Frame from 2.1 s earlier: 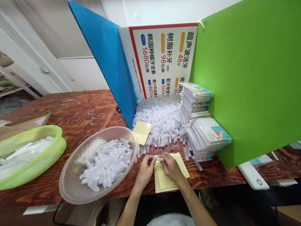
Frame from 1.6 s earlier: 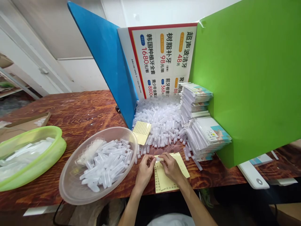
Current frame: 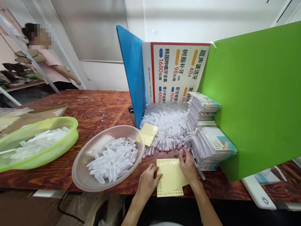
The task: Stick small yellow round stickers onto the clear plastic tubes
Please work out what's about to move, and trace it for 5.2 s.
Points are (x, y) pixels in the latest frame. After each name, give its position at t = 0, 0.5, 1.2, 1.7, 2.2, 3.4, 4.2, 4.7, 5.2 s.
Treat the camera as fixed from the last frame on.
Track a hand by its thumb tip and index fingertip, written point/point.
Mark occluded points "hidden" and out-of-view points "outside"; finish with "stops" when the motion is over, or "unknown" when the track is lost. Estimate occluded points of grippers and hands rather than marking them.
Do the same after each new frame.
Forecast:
clear plastic tube: (181, 153) (170, 156) (170, 157) (171, 157) (166, 162) stops
left hand: (160, 174)/(160, 171) (159, 170)/(160, 172) (158, 172)/(159, 174) (158, 171)/(159, 174) (157, 169)/(159, 172) (163, 160)/(162, 164) stops
right hand: (181, 154)/(181, 148) (169, 158)/(169, 155) (169, 159)/(169, 155) (171, 159)/(172, 151) (168, 163)/(167, 162) (167, 164)/(163, 161) stops

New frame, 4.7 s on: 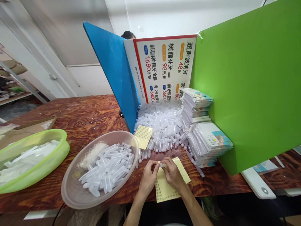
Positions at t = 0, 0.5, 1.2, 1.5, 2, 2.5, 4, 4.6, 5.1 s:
clear plastic tube: hidden hidden hidden hidden hidden (165, 149) (164, 156) stops
left hand: (159, 163)/(159, 167) (160, 163)/(160, 167) (162, 164)/(160, 168) (158, 166)/(159, 169) (100, 169)/(95, 163) (156, 177)/(156, 171) (155, 175)/(157, 174) stops
right hand: (164, 166)/(160, 164) (165, 166)/(160, 164) (165, 167)/(160, 165) (163, 170)/(157, 167) (164, 147)/(165, 145) (165, 149)/(164, 146) (164, 159)/(163, 157) stops

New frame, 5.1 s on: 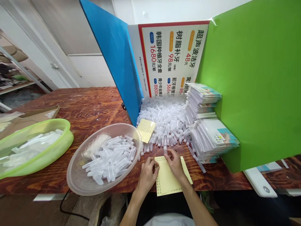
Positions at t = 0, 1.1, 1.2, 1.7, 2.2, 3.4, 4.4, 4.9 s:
clear plastic tube: (165, 150) (161, 155) (161, 155) (160, 158) (148, 158) hidden hidden hidden
left hand: (157, 167)/(159, 167) (158, 154)/(158, 157) (158, 154)/(158, 157) (162, 156)/(161, 158) (144, 160)/(144, 158) (157, 164)/(157, 165) stops
right hand: (165, 153)/(165, 151) (163, 158)/(160, 156) (163, 158)/(160, 156) (163, 158)/(159, 158) (160, 157)/(155, 152) (168, 151)/(168, 150) stops

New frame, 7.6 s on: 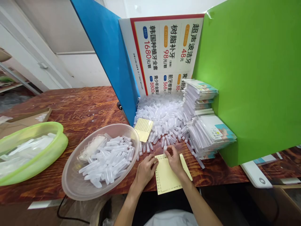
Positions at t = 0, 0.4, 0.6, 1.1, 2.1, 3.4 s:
clear plastic tube: (165, 149) (165, 148) (165, 149) (165, 149) (165, 149) (159, 156)
left hand: (157, 162)/(158, 163) (157, 162)/(158, 162) (157, 162)/(158, 162) (156, 162)/(158, 162) (156, 162)/(158, 162) (154, 156)/(154, 160)
right hand: (166, 150)/(166, 149) (165, 151)/(166, 149) (166, 150)/(166, 149) (166, 151)/(166, 150) (166, 151)/(166, 149) (161, 156)/(158, 156)

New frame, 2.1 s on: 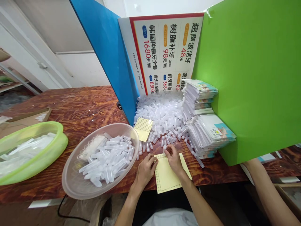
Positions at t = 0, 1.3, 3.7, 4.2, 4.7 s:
clear plastic tube: (165, 148) (159, 155) hidden hidden (158, 160)
right hand: (165, 150)/(165, 149) (161, 155)/(158, 155) unknown

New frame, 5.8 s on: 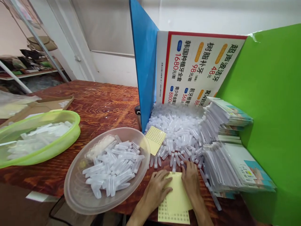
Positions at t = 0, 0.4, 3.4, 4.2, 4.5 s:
nearly empty yellow sticker sheet: (178, 193) (178, 186) (30, 151) stops
partly used yellow sticker sheet: (154, 140) (154, 140) (154, 140) (170, 165) (176, 196)
clear plastic tube: hidden (193, 170) (192, 183) (189, 192) (206, 187)
left hand: (171, 189)/(173, 179) (168, 185)/(168, 169) (140, 155)/(139, 144) (164, 179)/(173, 173) (176, 220)/(177, 212)
right hand: (184, 165)/(182, 163) (193, 171)/(192, 168) (189, 178)/(186, 180) (186, 185)/(180, 182) (201, 178)/(197, 180)

